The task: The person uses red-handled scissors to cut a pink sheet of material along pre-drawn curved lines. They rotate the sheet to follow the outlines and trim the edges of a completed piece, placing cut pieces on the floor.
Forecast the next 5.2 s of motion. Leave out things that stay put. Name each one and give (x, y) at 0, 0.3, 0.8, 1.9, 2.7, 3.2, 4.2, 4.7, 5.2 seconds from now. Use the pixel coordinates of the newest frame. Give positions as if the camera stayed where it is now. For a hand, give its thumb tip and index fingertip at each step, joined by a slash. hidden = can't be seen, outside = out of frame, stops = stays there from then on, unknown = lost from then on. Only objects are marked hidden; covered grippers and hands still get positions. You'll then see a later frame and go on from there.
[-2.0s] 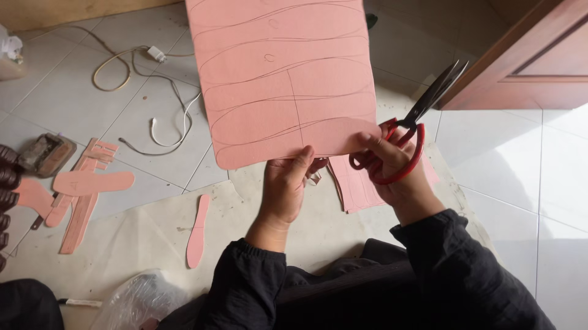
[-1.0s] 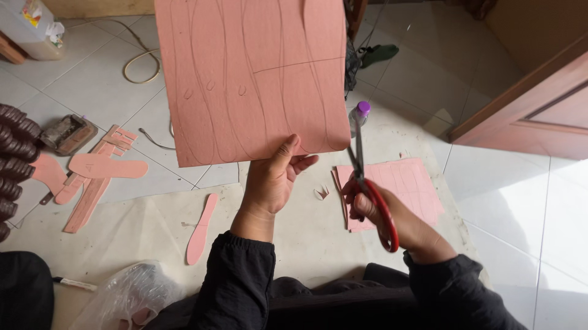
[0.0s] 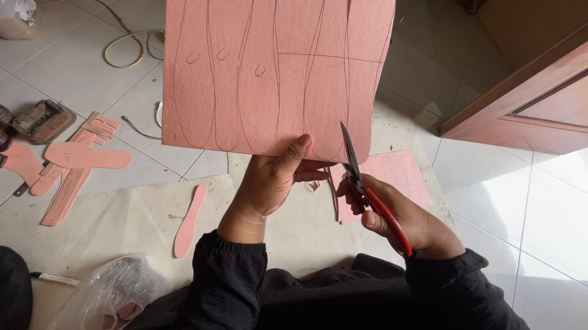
pink sheet with traced outlines: (276, 57) (269, 58) (269, 52) (263, 46) (266, 53) (260, 55) (243, 52) (252, 52) (247, 56)
red-handled scissors: (359, 184) (354, 184) (348, 181) (353, 173) (358, 165) (355, 165) (350, 155) stops
left hand: (302, 137)/(321, 142) (301, 137)/(317, 143) (299, 138)/(313, 141) (303, 131)/(319, 136) (317, 130)/(336, 137) (316, 133)/(332, 138) (309, 123)/(325, 128) (310, 128)/(324, 129) (309, 128)/(326, 128)
right hand: (369, 219)/(342, 189) (356, 213)/(343, 198) (352, 207)/(346, 204) (350, 186)/(352, 203) (366, 180)/(352, 195) (355, 176)/(345, 190) (346, 161)/(337, 169) (347, 166)/(341, 180) (348, 168)/(339, 182)

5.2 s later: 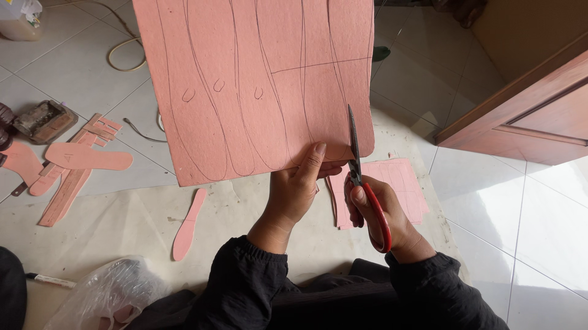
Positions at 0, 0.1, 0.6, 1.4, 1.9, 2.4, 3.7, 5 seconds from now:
pink sheet with traced outlines: (260, 75) (259, 76) (258, 76) (274, 92) (268, 92) (270, 90) (270, 94) (269, 96)
red-handled scissors: (357, 177) (357, 177) (354, 173) (363, 172) (362, 170) (362, 171) (366, 170) (365, 166)
left hand: (318, 146)/(334, 146) (318, 145)/(333, 144) (311, 143)/(324, 144) (319, 146)/(343, 157) (317, 147)/(342, 158) (318, 149)/(342, 154) (323, 156)/(346, 168) (322, 154)/(346, 166)
right hand: (356, 187)/(345, 199) (354, 186)/(348, 203) (351, 181)/(349, 206) (367, 175)/(354, 203) (363, 176)/(360, 204) (362, 179)/(355, 204) (366, 175)/(348, 194) (366, 171)/(364, 201)

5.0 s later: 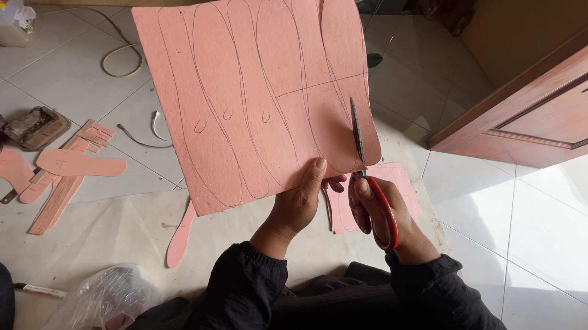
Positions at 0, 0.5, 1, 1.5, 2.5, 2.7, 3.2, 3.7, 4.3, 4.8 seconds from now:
pink sheet with traced outlines: (262, 99) (261, 99) (271, 91) (293, 88) (295, 93) (292, 93) (285, 92) (283, 93) (280, 95) (280, 98)
red-handled scissors: (362, 171) (361, 171) (359, 177) (363, 179) (381, 171) (380, 170) (378, 169) (377, 168) (374, 168) (371, 169)
left hand: (318, 159)/(342, 171) (318, 158)/(342, 171) (315, 150)/(335, 152) (311, 155)/(325, 162) (337, 162)/(350, 175) (336, 164)/(350, 176) (335, 164)/(349, 183) (334, 163)/(348, 182) (331, 162)/(344, 181) (328, 162)/(340, 183)
right hand: (362, 176)/(361, 207) (357, 177)/(359, 207) (371, 181)/(351, 214) (383, 177)/(351, 212) (368, 186)/(361, 195) (367, 187)/(361, 198) (364, 185)/(362, 199) (365, 187)/(363, 200) (365, 188)/(360, 199) (362, 190)/(366, 202)

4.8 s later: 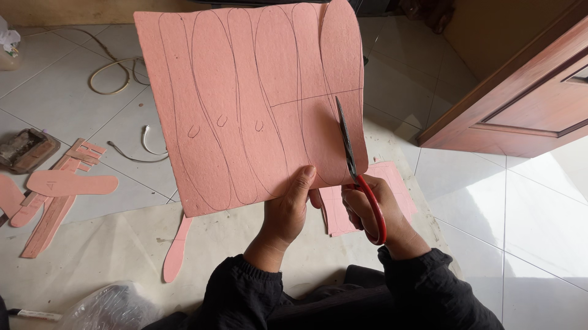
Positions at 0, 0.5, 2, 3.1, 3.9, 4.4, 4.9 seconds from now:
pink sheet with traced outlines: (257, 107) (275, 107) (264, 115) (294, 117) (307, 122) (302, 124) (297, 123)
red-handled scissors: (354, 171) (355, 171) (346, 170) (357, 173) (369, 168) stops
left hand: (309, 167)/(323, 187) (311, 170)/(324, 185) (307, 170)/(320, 184) (313, 176)/(322, 188) (329, 184)/(340, 196) (331, 188)/(348, 198) (332, 190)/(348, 203)
right hand: (346, 193)/(351, 205) (342, 183)/(348, 200) (335, 191)/(342, 202) (355, 187)/(342, 201) (363, 179)/(354, 196) stops

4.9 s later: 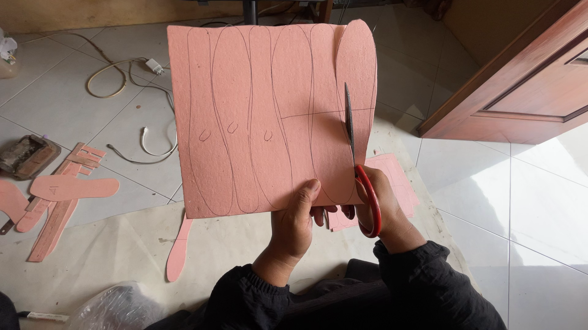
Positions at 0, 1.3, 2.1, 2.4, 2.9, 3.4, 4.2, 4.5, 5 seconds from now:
pink sheet with traced outlines: (275, 116) (286, 122) (290, 122) (290, 125) (287, 125) (295, 128) (290, 134) (303, 127) (272, 194)
red-handled scissors: (354, 160) (362, 155) (365, 153) (366, 151) (365, 150) (370, 150) (362, 149) (374, 146) (335, 179)
left hand: (312, 183)/(331, 195) (321, 186)/(341, 202) (322, 188)/(341, 202) (325, 188)/(345, 203) (324, 186)/(344, 198) (330, 193)/(345, 208) (325, 194)/(342, 209) (337, 186)/(352, 213) (271, 148)/(241, 104)
right hand: (343, 172)/(342, 194) (347, 175)/(346, 184) (347, 167)/(346, 177) (348, 169)/(348, 173) (356, 160)/(351, 173) (349, 166)/(349, 167) (346, 169)/(345, 173) (355, 162)/(353, 168) (335, 216)/(331, 205)

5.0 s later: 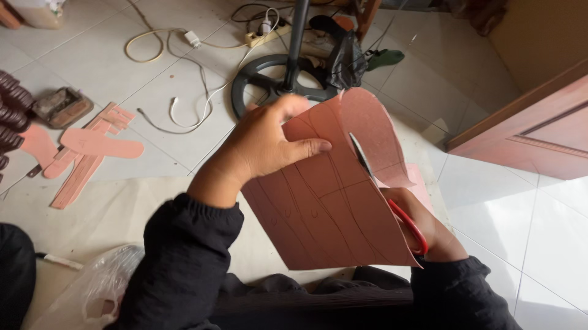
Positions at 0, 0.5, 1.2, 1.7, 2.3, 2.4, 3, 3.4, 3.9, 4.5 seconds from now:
pink sheet with traced outlines: (322, 191) (291, 205) (288, 203) (287, 203) (286, 204) (286, 202) (285, 201) (284, 202) (283, 199) (291, 199)
red-handled scissors: (379, 185) (353, 184) (347, 186) (345, 187) (346, 188) (345, 187) (341, 185) stops
left hand: (332, 143)/(306, 90) (295, 156)/(290, 139) (293, 154)/(293, 132) (292, 153)/(290, 131) (293, 155)/(291, 136) (293, 154)/(290, 136) (290, 150)/(289, 127) (290, 154)/(289, 133) (287, 152)/(289, 129) (295, 153)/(296, 135)
right hand: (374, 224)/(368, 210) (343, 225)/(335, 203) (340, 220)/(335, 211) (339, 221)/(336, 211) (337, 220)/(334, 207) (336, 220)/(334, 210) (331, 217)/(334, 215) (329, 214)/(329, 212) (325, 217)/(326, 213) (328, 207)/(326, 207)

